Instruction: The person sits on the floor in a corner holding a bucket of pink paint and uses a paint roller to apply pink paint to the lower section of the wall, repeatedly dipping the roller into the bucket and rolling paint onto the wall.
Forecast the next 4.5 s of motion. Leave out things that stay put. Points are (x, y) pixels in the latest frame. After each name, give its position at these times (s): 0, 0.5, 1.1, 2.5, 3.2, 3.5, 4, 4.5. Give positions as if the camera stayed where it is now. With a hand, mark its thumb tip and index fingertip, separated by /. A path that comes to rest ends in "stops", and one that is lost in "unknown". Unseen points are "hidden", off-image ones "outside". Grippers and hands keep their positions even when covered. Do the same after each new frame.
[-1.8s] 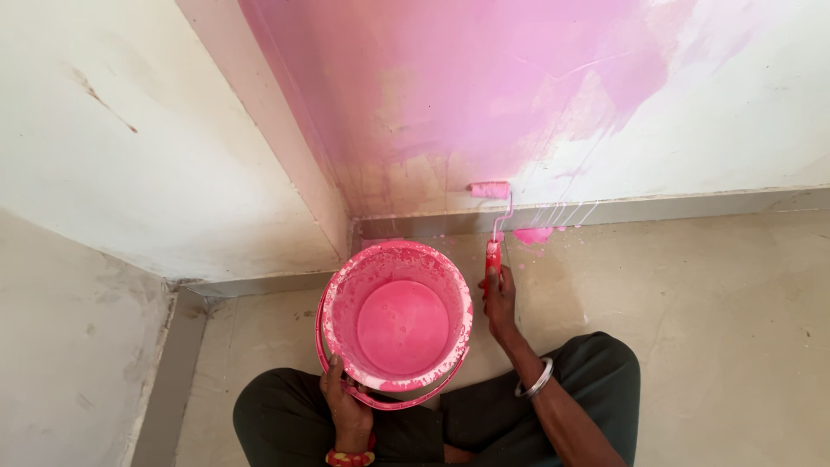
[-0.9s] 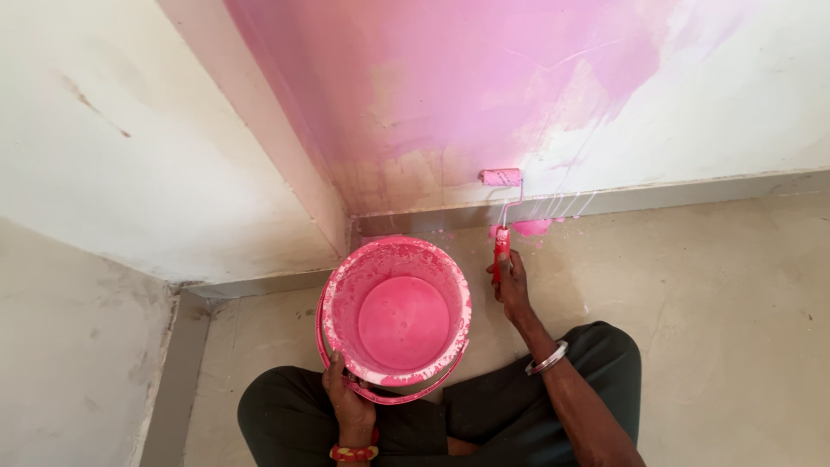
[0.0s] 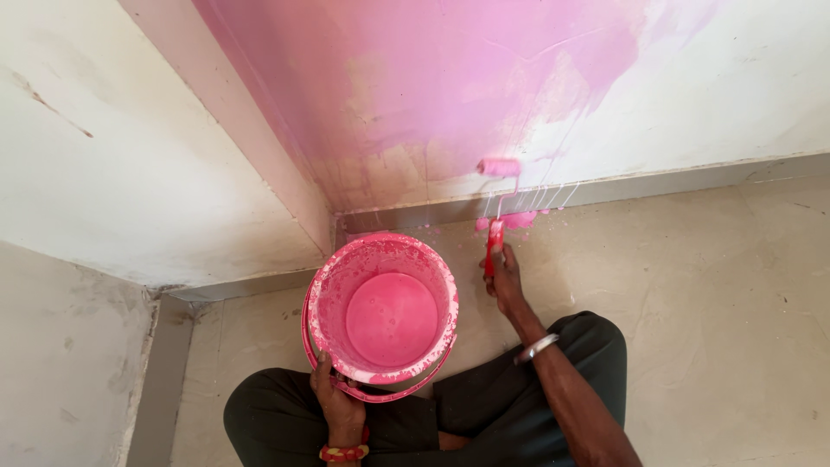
small paint roller with red handle: (497, 218) (531, 152) (506, 129) (466, 221) (480, 218) (494, 169) (499, 211) (527, 119)
left hand: (323, 354)/(330, 357) (324, 357)/(330, 358) (326, 356)/(334, 363) (333, 351)/(338, 359) (327, 352)/(335, 358) (321, 357)/(328, 356) (323, 356)/(331, 360) (310, 334)/(315, 330)
right hand: (496, 240)/(488, 242) (522, 190)/(516, 190) (498, 178)/(490, 177) (467, 248)/(465, 249) (479, 243)/(474, 242) (494, 208)/(487, 210) (500, 237)/(495, 241) (521, 171)/(513, 172)

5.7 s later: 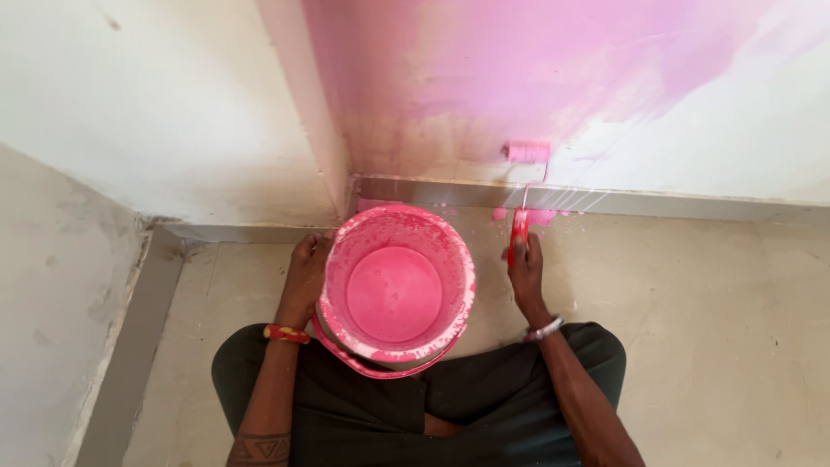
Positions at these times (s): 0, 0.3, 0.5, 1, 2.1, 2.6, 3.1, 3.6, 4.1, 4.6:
small paint roller with red handle: (523, 208) (567, 138) (530, 193) (581, 140) (525, 207) (575, 118) (522, 193) (512, 206) (552, 125) (497, 211)
right hand: (519, 236)/(512, 239) (554, 191)/(545, 192) (521, 222)/(514, 227) (559, 192)/(557, 180) (521, 237)/(516, 231) (554, 174)/(547, 167) (518, 229)/(512, 223) (508, 234)/(505, 232) (536, 181)/(531, 176) (492, 249)/(487, 254)

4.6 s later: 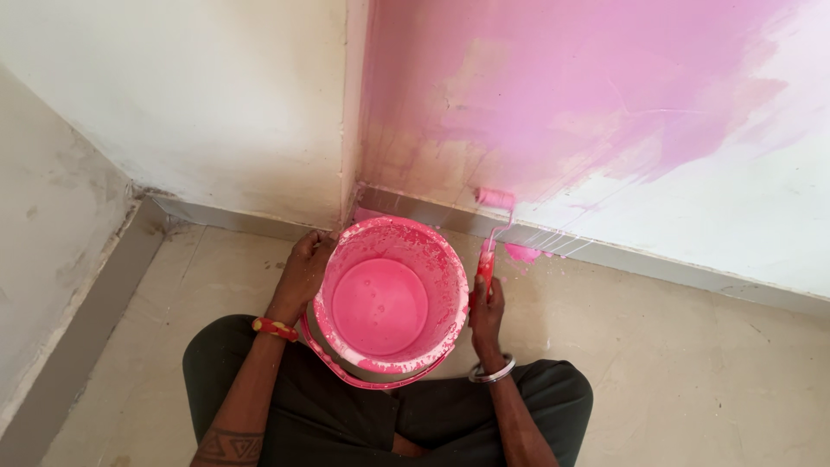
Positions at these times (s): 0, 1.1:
small paint roller with red handle: (490, 241) (531, 207)
right hand: (481, 277)/(474, 281) (516, 246)/(505, 248)

